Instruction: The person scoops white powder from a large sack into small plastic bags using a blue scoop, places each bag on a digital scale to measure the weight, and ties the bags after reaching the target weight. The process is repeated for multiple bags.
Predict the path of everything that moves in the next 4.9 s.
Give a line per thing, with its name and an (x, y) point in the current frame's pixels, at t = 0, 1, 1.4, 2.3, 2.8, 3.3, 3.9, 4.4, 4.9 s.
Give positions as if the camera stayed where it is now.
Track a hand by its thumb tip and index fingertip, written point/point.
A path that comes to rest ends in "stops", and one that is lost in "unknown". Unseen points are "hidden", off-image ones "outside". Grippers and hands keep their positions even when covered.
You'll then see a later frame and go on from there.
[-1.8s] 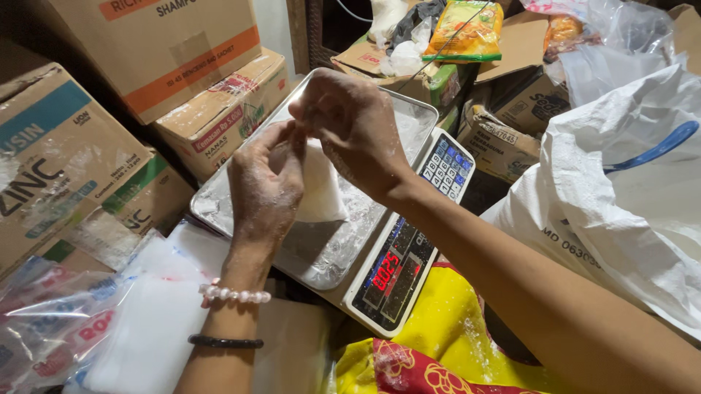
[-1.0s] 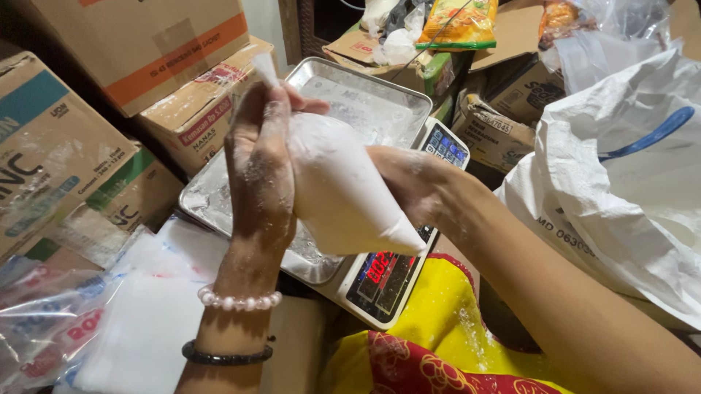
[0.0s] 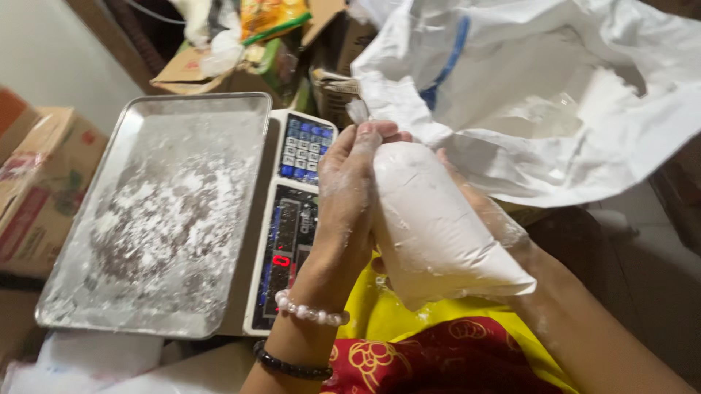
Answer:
small plastic bag filled with white powder: (438, 224) (682, 296) hidden hidden hidden hidden hidden hidden hidden
empty clear plastic bag: (192, 378) (192, 378) (192, 378) (192, 378) (192, 378) (192, 378) (192, 378) outside outside
left hand: (370, 125)/(394, 127) outside/(678, 223) (680, 244)/(649, 251) (523, 229)/(525, 219) (319, 263)/(334, 242) (160, 333)/(188, 323) (139, 392)/(160, 385) outside/(168, 387) (78, 366)/(116, 373)
right hand: (459, 207)/(434, 221) outside/(661, 269) outside/(656, 235) (582, 215)/(484, 223) (373, 235)/(306, 262) outside outside outside (95, 305)/(106, 296)

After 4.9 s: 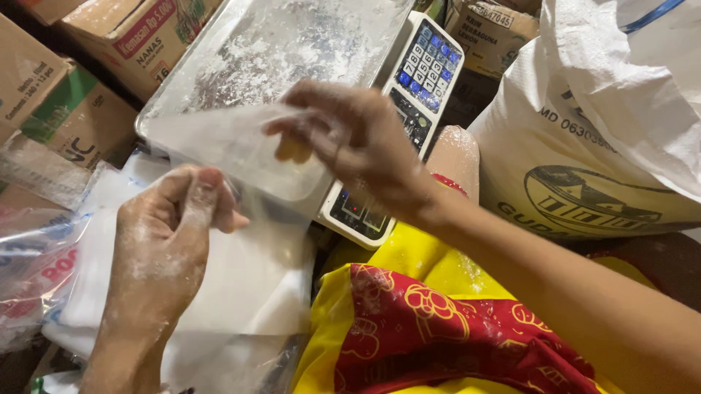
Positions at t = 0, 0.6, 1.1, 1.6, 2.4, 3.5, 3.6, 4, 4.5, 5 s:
empty clear plastic bag: (246, 192) (305, 142) (401, 116) (454, 109) (477, 94) (493, 132) (503, 128) (506, 149) (517, 119) (496, 101)
left hand: (218, 176)/(238, 201) (295, 191)/(285, 216) (382, 188)/(381, 199) (455, 59)/(441, 109) (463, 86)/(458, 94) (459, 80)/(474, 95) (483, 55)/(476, 90) (494, 92)/(511, 92) (489, 46)/(514, 76) (456, 42)/(488, 61)
right hand: (272, 115)/(268, 118) (359, 38)/(364, 54) (470, 12)/outside (443, 152)/(485, 84) (514, 119)/(511, 110) (539, 103)/(523, 120) (531, 117)/(518, 126) (598, 74)/(504, 94) (587, 93)/(532, 89) (576, 77)/(560, 74)

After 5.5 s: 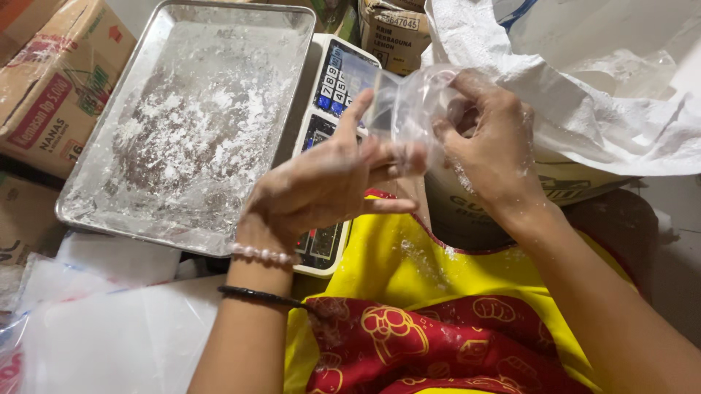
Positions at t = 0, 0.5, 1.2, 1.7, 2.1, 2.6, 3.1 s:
empty clear plastic bag: (411, 109) (394, 98) (409, 117) (413, 128) (420, 128) (434, 118) (486, 119)
left hand: (368, 140)/(394, 87) (420, 153)/(355, 42) (391, 139)/(412, 113) (381, 141)/(413, 93) (379, 137)/(409, 93) (393, 126)/(421, 73) (445, 118)/(476, 67)
right hand: (436, 116)/(433, 85) (421, 150)/(394, 89) (426, 142)/(423, 112) (419, 160)/(421, 113) (416, 173)/(417, 107) (582, 56)/(605, 20) (600, 96)/(613, 46)

